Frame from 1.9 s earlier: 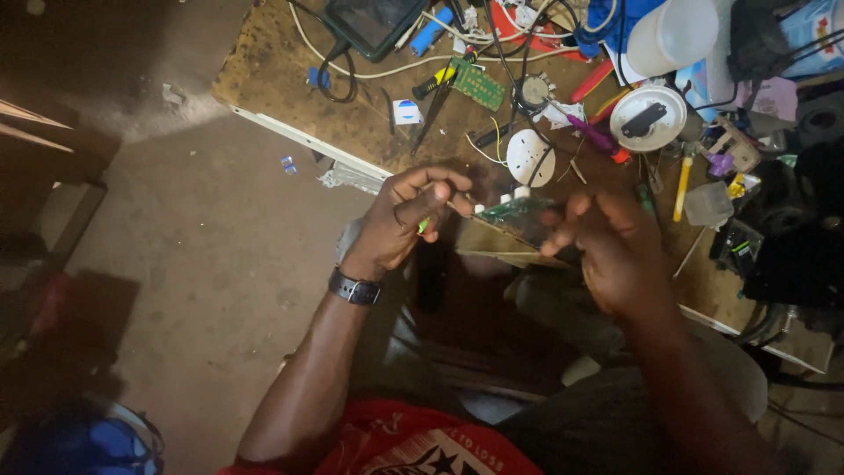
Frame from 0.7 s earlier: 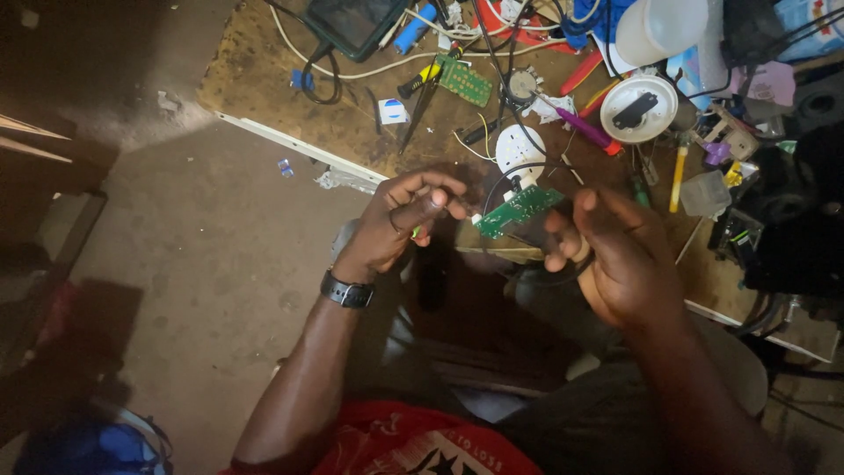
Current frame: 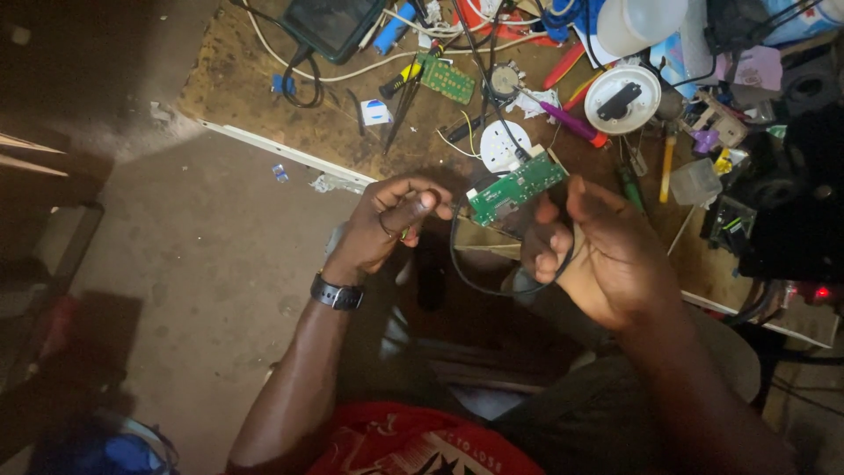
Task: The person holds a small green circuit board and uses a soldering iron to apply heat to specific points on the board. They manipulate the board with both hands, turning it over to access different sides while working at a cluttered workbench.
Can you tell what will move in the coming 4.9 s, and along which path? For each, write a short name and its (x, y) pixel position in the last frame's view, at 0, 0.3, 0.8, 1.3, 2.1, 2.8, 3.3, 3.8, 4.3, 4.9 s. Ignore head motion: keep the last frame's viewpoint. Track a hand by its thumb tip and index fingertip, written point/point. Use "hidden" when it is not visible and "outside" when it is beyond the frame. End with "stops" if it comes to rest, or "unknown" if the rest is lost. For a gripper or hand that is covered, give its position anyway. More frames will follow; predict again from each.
small green circuit board with white connectors: (517, 189) (518, 191) (598, 199) (577, 221) (523, 220) (513, 240) (509, 251) (497, 240) (514, 183) (523, 190)
black cable: (491, 292) (491, 293) (494, 251) (497, 241) (506, 185) (505, 191) (503, 205) (501, 217) (499, 229) (508, 239)
right hand: (578, 184)/(539, 214) (576, 195)/(549, 222) (546, 278)/(552, 246) (516, 282)/(510, 271) (492, 290)/(508, 274) (495, 268)/(527, 269) (549, 249)/(566, 261) (535, 246)/(546, 260) (502, 250)/(506, 231) (514, 255)/(513, 240)

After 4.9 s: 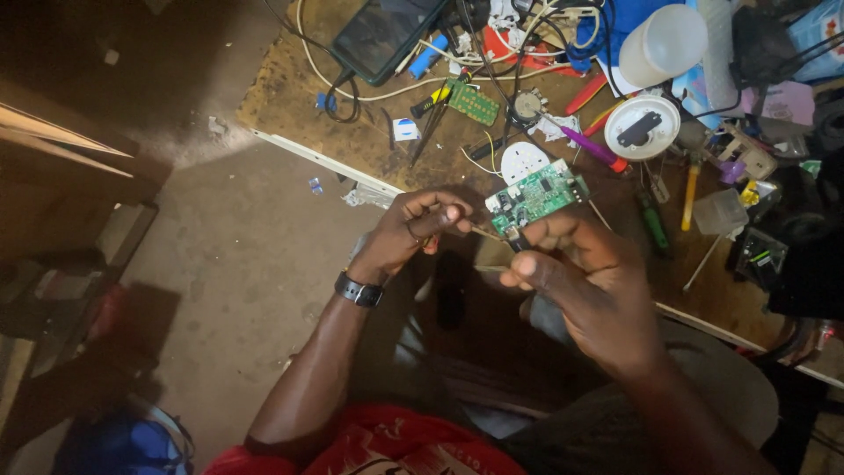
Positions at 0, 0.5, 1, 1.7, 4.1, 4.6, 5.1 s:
small green circuit board with white connectors: (533, 199) (504, 214) (517, 212) (513, 207) hidden hidden (528, 196)
black cable: (517, 244) (510, 283) (502, 327) (504, 335) hidden hidden (486, 350)
right hand: (521, 259)/(522, 246) (561, 249)/(544, 239) (568, 239)/(570, 252) (572, 236)/(569, 248) unknown

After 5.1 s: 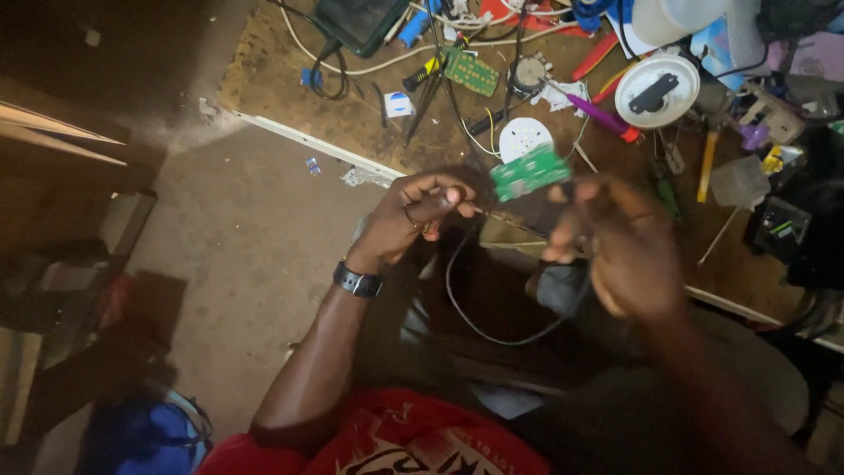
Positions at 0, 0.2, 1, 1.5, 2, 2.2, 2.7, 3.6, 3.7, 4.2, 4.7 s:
small green circuit board with white connectors: (530, 173) (493, 206) (474, 218) (473, 222) (473, 222) (468, 232) (461, 240) (414, 194) (409, 189) stops
lime-green handled screwdriver: hidden (433, 233) (424, 242) (425, 246) (425, 246) (419, 251) (414, 259) (391, 221) (387, 217) stops
black cable: (488, 338) (473, 312) (471, 295) (477, 294) (475, 288) (472, 285) (465, 282) (438, 270) (430, 269) (432, 277) (430, 284)
left hand: (459, 194)/(470, 193) (458, 198)/(473, 194) (448, 208)/(480, 212) (451, 218)/(481, 213) (452, 219)/(481, 214) (451, 232)/(476, 223) (451, 243)/(475, 233) (415, 170)/(433, 165) (409, 163)/(431, 161) (399, 167)/(426, 171) (404, 165)/(415, 182)
right hand: (588, 193)/(575, 198) (542, 208)/(530, 210) (526, 215)/(508, 227) (526, 213)/(506, 229) (520, 216)/(504, 220) (498, 236)/(491, 229) (483, 250)/(474, 244) (469, 166)/(469, 162) (469, 163)/(470, 158) (463, 159)/(467, 162) (456, 192)/(446, 184)

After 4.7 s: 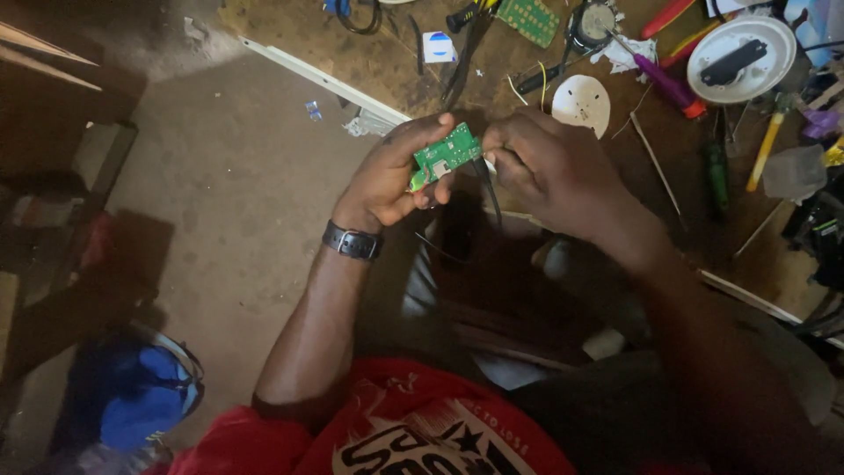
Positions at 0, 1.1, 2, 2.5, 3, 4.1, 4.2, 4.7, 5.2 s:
left hand: (449, 123)/(457, 144) (445, 119)/(468, 135) (442, 118)/(464, 135) (447, 121)/(473, 134) stops
right hand: (503, 161)/(493, 149) (490, 153)/(482, 144) (496, 155)/(487, 143) (490, 148)/(491, 138) (493, 146)/(493, 140) (494, 147)/(489, 135) (494, 146)/(489, 135) (499, 141)/(498, 136) (520, 124)/(512, 129)

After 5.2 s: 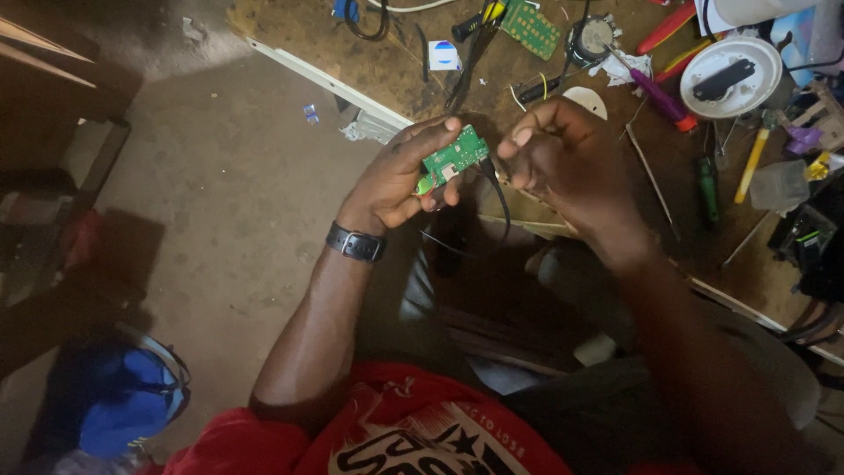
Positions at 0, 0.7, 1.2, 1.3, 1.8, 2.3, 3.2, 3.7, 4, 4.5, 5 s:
small green circuit board with white connectors: (455, 156) (474, 157) (473, 152) (473, 153) (475, 158) (477, 159) (467, 160) stops
black cable: (471, 255) (488, 220) (487, 219) (487, 218) (496, 218) (500, 224) (498, 240) stops
left hand: (453, 126)/(476, 136) (465, 130)/(493, 124) (460, 127)/(490, 121) (461, 126)/(491, 120) (463, 133)/(493, 128) (467, 135)/(490, 144) (461, 132)/(491, 131) stops
right hand: (522, 131)/(514, 136) (509, 134)/(511, 127) (515, 126)/(509, 116) (515, 125)/(509, 114) (515, 135)/(510, 123) (523, 134)/(515, 134) (507, 139)/(495, 138) (512, 144)/(497, 138) (511, 152)/(504, 139) stops

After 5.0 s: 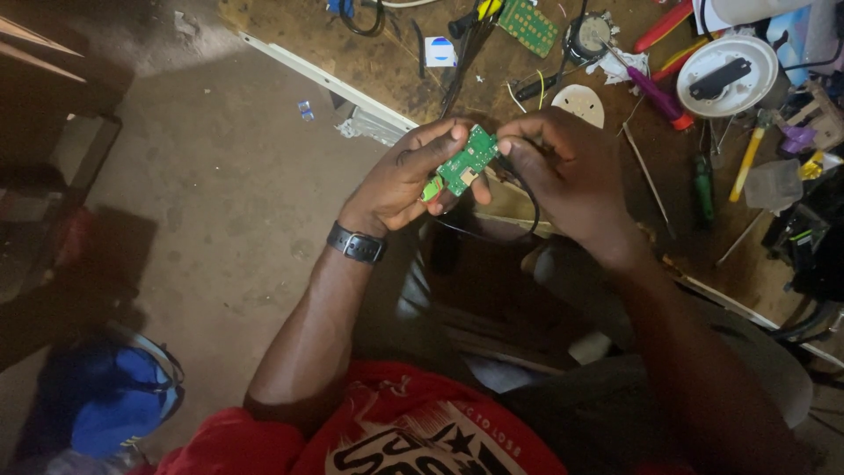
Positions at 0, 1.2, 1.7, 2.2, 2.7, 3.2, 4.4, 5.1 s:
small green circuit board with white connectors: (468, 160) (468, 158) (468, 158) (469, 161) (470, 161) (487, 153) stops
lime-green handled screwdriver: (431, 189) (432, 188) (432, 188) (434, 190) (434, 190) (449, 189) stops
black cable: (494, 239) (493, 238) (492, 238) (493, 240) (494, 240) (502, 217) stops
left hand: (461, 133)/(491, 133) (462, 131)/(493, 133) (463, 131)/(491, 133) (463, 133)/(494, 135) (466, 136)/(480, 151) (476, 138)/(496, 130) stops
right hand: (507, 144)/(502, 136) (513, 144)/(504, 133) (512, 143)/(506, 134) (509, 144)/(509, 132) (548, 126)/(543, 143) (518, 130)/(518, 133) (518, 123)/(523, 121) (516, 123)/(515, 125)

